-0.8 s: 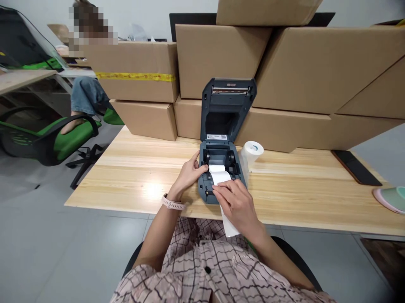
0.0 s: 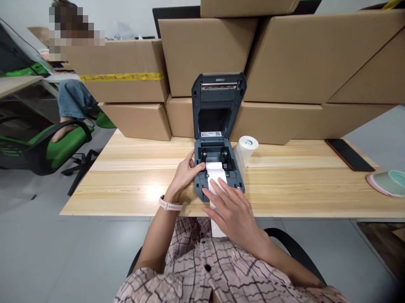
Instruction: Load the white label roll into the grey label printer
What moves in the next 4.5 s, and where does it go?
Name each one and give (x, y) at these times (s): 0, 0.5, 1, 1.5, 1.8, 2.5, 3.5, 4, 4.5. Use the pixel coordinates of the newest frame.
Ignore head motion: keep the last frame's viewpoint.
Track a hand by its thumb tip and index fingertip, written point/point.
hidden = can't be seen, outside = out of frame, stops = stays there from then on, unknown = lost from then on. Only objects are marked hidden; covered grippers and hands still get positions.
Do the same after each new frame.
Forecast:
right hand: (206, 207)/(203, 191) (237, 173)/(229, 158) (276, 112)/(237, 107) (236, 184)/(221, 173) (235, 186)/(224, 172) (220, 186)/(218, 178) (231, 104)/(244, 68) (215, 160)/(211, 161) (216, 168)/(203, 162)

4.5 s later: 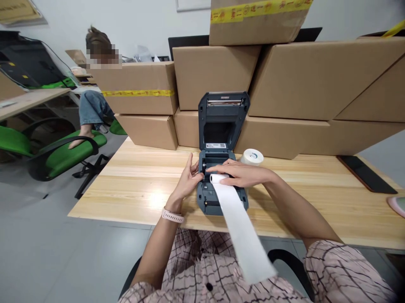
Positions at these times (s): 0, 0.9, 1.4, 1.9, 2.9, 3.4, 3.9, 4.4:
large white label roll: (252, 159) (252, 159) (247, 159) (249, 161) (218, 170) stops
small white paper roll: (218, 178) (278, 171) stops
left hand: (205, 174)/(190, 152) (205, 172)/(197, 152) (205, 173)/(195, 152) (204, 174)/(198, 152) (205, 173)/(201, 153) (206, 173)/(202, 155) (205, 175)/(199, 160) (187, 193)/(186, 178)
right hand: (219, 180)/(207, 172) (286, 171)/(282, 151) (245, 167)/(243, 150) (250, 161)/(238, 148) (219, 214)/(210, 194) (211, 225)/(206, 192) (247, 193)/(234, 169) (261, 133)/(240, 127)

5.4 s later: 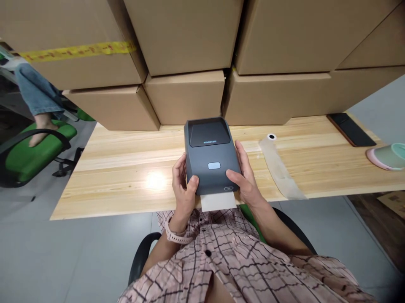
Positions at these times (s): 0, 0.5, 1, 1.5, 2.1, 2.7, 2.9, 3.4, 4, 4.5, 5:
grey label printer: (211, 157) (212, 157) (209, 157) (211, 157) (209, 146) stops
large white label roll: (207, 148) (207, 148) (207, 148) (207, 148) (207, 148) (206, 146) (206, 147) (258, 125) (245, 129) stops
small white paper roll: (271, 140) (271, 140) (271, 140) (271, 140) (271, 140) (271, 140) (271, 140) (271, 140) (271, 140) (237, 148) (206, 155)
left hand: (196, 173)/(185, 155) (212, 199)/(207, 218) (184, 194)/(184, 184) (194, 191)/(183, 168) (195, 151)/(186, 131) (191, 158)/(190, 141) stops
right hand: (226, 169)/(236, 140) (226, 170)/(235, 141) (211, 176)/(211, 170) (239, 190)/(238, 159) (221, 79)/(242, 17) (206, 154)/(187, 130) (203, 158)/(184, 132) (243, 132)/(233, 99) (275, 129)/(266, 110) (244, 156)/(232, 145) (207, 161)/(199, 156)

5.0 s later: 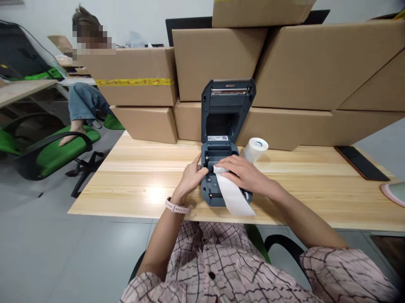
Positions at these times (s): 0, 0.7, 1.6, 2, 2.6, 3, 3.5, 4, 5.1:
grey label printer: (223, 163) (223, 163) (223, 163) (226, 171) (226, 171) (227, 172) (227, 172) (227, 162) (226, 166)
left hand: (206, 171)/(205, 154) (214, 167)/(207, 153) (210, 166)/(200, 155) (216, 176)/(193, 152) (213, 194)/(197, 176) (234, 219)/(224, 232) (200, 204)/(207, 226) (213, 169)/(205, 150) (205, 171)/(204, 146)
right hand: (222, 174)/(214, 169) (230, 200)/(218, 193) (258, 66)/(233, 82) (241, 189)/(226, 179) (241, 188)/(227, 179) (242, 192)/(230, 179) (239, 199)/(231, 179) (251, 133)/(249, 93) (224, 173)/(210, 167)

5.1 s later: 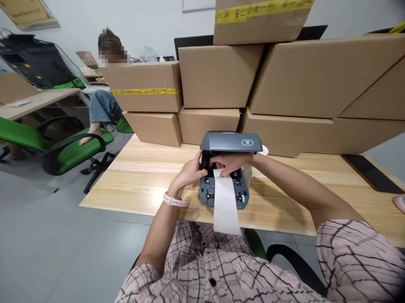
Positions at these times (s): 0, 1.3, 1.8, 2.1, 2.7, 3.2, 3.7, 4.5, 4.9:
large white label roll: (261, 152) (261, 152) (261, 152) (261, 152) (264, 134) (220, 165) stops
small white paper roll: (221, 173) (308, 175) (274, 172) stops
left hand: (204, 172)/(205, 149) (205, 172)/(204, 151) (207, 172)/(204, 151) (206, 171)/(204, 150) (204, 171)/(203, 148) (203, 171)/(204, 149) (204, 171)/(204, 150) (205, 169)/(199, 155) (220, 200)/(195, 174)
right hand: (222, 175)/(210, 169) (321, 182)/(305, 174) (268, 181)/(269, 174) (273, 166)/(269, 151) (265, 140)/(245, 133) (214, 176)/(212, 162) (218, 215)/(212, 197) (208, 228)/(207, 194) (246, 147)/(240, 136)

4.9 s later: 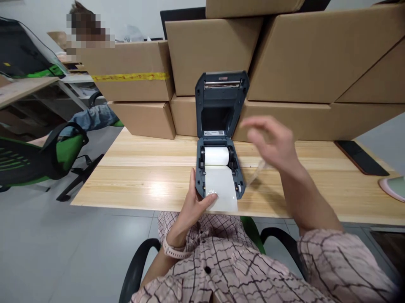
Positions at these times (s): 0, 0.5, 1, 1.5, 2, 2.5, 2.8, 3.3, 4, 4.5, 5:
right hand: (243, 136)/(237, 125) (253, 45)/(234, 63) (243, 175)/(228, 163) (240, 192)/(229, 176) (242, 190)/(228, 177) (223, 189)/(221, 174) (230, 193)/(228, 169) (236, 194)/(246, 168) (243, 119)/(254, 82) (227, 99)/(239, 65) (211, 167)/(198, 142)

